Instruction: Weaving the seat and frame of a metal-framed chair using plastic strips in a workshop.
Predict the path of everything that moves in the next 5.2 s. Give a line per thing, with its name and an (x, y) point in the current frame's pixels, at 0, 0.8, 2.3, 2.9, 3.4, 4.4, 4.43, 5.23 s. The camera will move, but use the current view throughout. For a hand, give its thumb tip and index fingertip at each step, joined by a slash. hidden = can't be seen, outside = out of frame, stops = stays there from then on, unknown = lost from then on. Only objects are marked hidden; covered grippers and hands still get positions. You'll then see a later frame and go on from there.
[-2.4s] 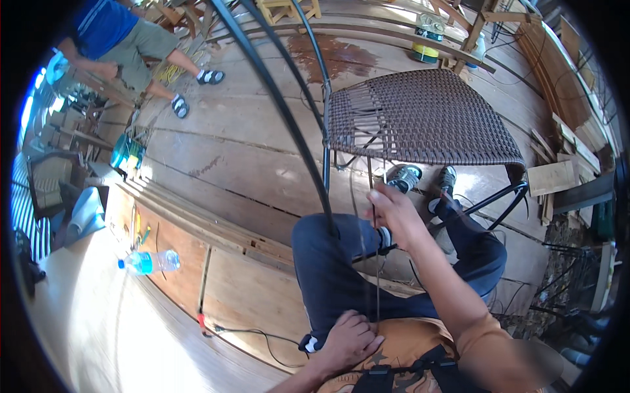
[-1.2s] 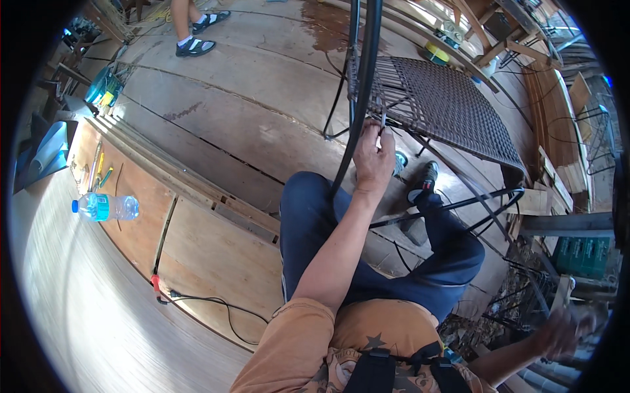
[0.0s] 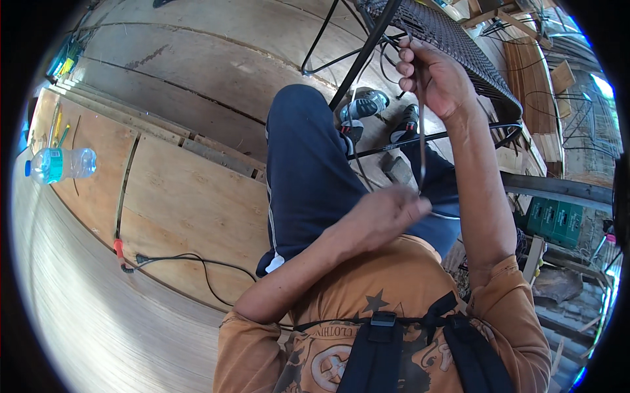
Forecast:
black metal chair with brown woven seat: (428, 34) (429, 37) (432, 30) (419, 20) (431, 35) stops
long brown plastic weaving strip: (422, 147) (396, 48) (413, 45) (409, 35) (437, 5) outside outside (414, 19)
left hand: (420, 206)/(411, 197) (408, 49)/(386, 38) (381, 34)/(398, 33) (389, 35)/(397, 45) (389, 67)/(401, 67) outside/(376, 1) outside/(375, 1) outside/(400, 1)
right hand: (415, 42)/(404, 46) (367, 65)/(357, 52) (422, 39)/(417, 30) (418, 20)/(429, 34) outside (486, 31)/(486, 30) (486, 51)/(488, 49) (415, 31)/(398, 33)

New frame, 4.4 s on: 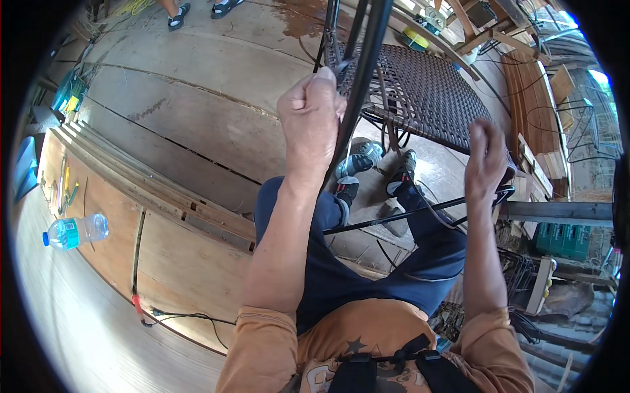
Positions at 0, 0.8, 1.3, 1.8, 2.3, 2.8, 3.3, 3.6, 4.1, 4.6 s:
long brown plastic weaving strip: (344, 67) (388, 100) (358, 125) (373, 126) (370, 124) (361, 130) (370, 146) (365, 147) (399, 102) (406, 125)
left hand: (325, 71)/(336, 99) (348, 58)/(367, 88) (339, 75)/(344, 80) (365, 122)/(364, 127) (366, 110)/(369, 123) (364, 122)/(359, 142) (360, 160)/(365, 169) (352, 155)/(359, 167) (388, 123)/(379, 110) (399, 131)/(406, 117)
right hand: (473, 121)/(477, 112) (391, 109)/(373, 116) (363, 111)/(357, 123) (345, 132)/(345, 128) (352, 138)/(355, 125) (348, 143)/(345, 145) (380, 146)/(376, 121) (379, 142)/(369, 124) (413, 74)/(415, 69) (407, 93)/(410, 93)

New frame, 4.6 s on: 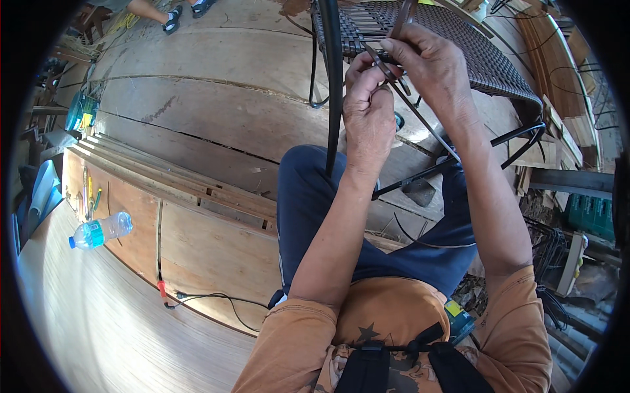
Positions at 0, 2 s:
long brown plastic weaving strip: (392, 79) (271, 298)
left hand: (386, 86)/(392, 70) (174, 346)/(175, 323)
right hand: (384, 42)/(391, 44) (252, 171)/(247, 156)

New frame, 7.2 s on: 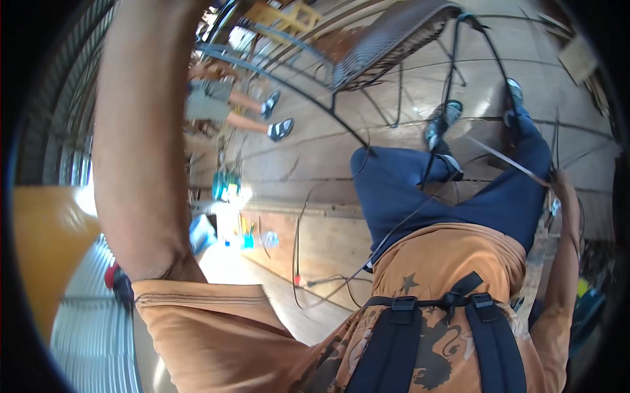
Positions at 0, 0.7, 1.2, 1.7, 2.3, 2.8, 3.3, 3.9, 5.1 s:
black metal chair with brown woven seat: (379, 49) (379, 49) (379, 49) (377, 42) (400, 52) (395, 47) (388, 52) (388, 47) (362, 45)
long brown plastic weaving strip: (507, 160) (467, 176) (379, 198) (410, 106) (410, 106) (410, 106) (410, 106) (410, 106) (400, 107)
right hand: (552, 178)/(553, 176) (437, 196)/(432, 180) (401, 142)/(392, 145) (596, 191)/(586, 194) (454, 134)/(449, 144) (479, 97)/(480, 112) (478, 71)/(482, 79) (492, 86)/(491, 105) (415, 94)/(425, 102)

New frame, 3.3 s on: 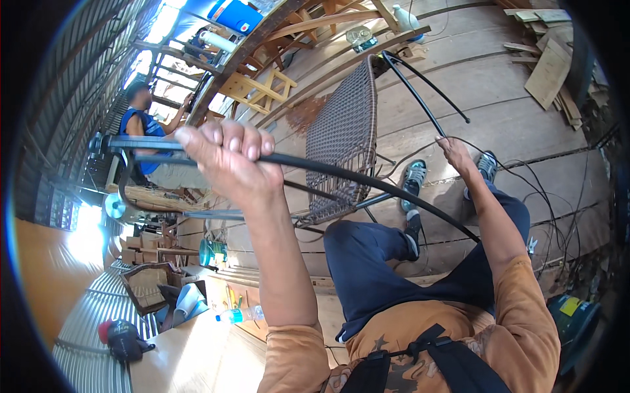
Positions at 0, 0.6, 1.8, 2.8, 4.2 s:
black metal chair with brown woven seat: (343, 147) (341, 147) (313, 158) (314, 168) (333, 182)
long brown plastic weaving strip: (404, 160) (404, 160) (355, 227) (383, 217) (387, 253)
left hand: (171, 134)/(220, 143) (163, 127)/(210, 132) (303, 269)/(307, 268) (343, 238)/(332, 214) (303, 232)/(302, 227)
right hand: (437, 140)/(442, 143) (451, 151)/(452, 168) (362, 213)/(372, 217) (352, 224)/(356, 222) (347, 222)/(357, 225)

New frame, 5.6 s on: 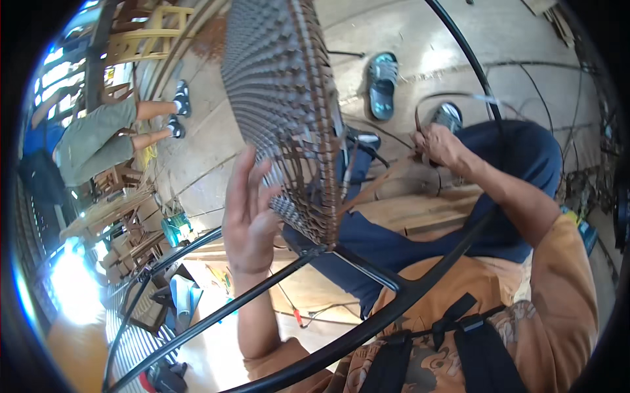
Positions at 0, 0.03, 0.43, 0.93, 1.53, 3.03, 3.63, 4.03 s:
black metal chair with brown woven seat: (285, 118) (285, 118) (285, 118) (285, 118) (282, 106) (279, 112) (279, 112) (288, 105)
long brown plastic weaving strip: (384, 179) (385, 175) (393, 168) (351, 191) (349, 201) (331, 173) (331, 178) (357, 112)
left hand: (281, 222)/(254, 163) (255, 234)/(246, 188) (394, 204)/(384, 176) (422, 234)/(420, 227) (338, 246)/(306, 194) (321, 251)/(341, 244) (314, 159)/(329, 158) (282, 153)/(285, 141)
right hand: (415, 148)/(416, 144) (416, 145)/(417, 141) (422, 149)/(415, 143) (351, 208)/(350, 200) (355, 199)/(358, 213) (348, 144)/(347, 135) (324, 139)/(324, 134) (335, 158)/(347, 159)

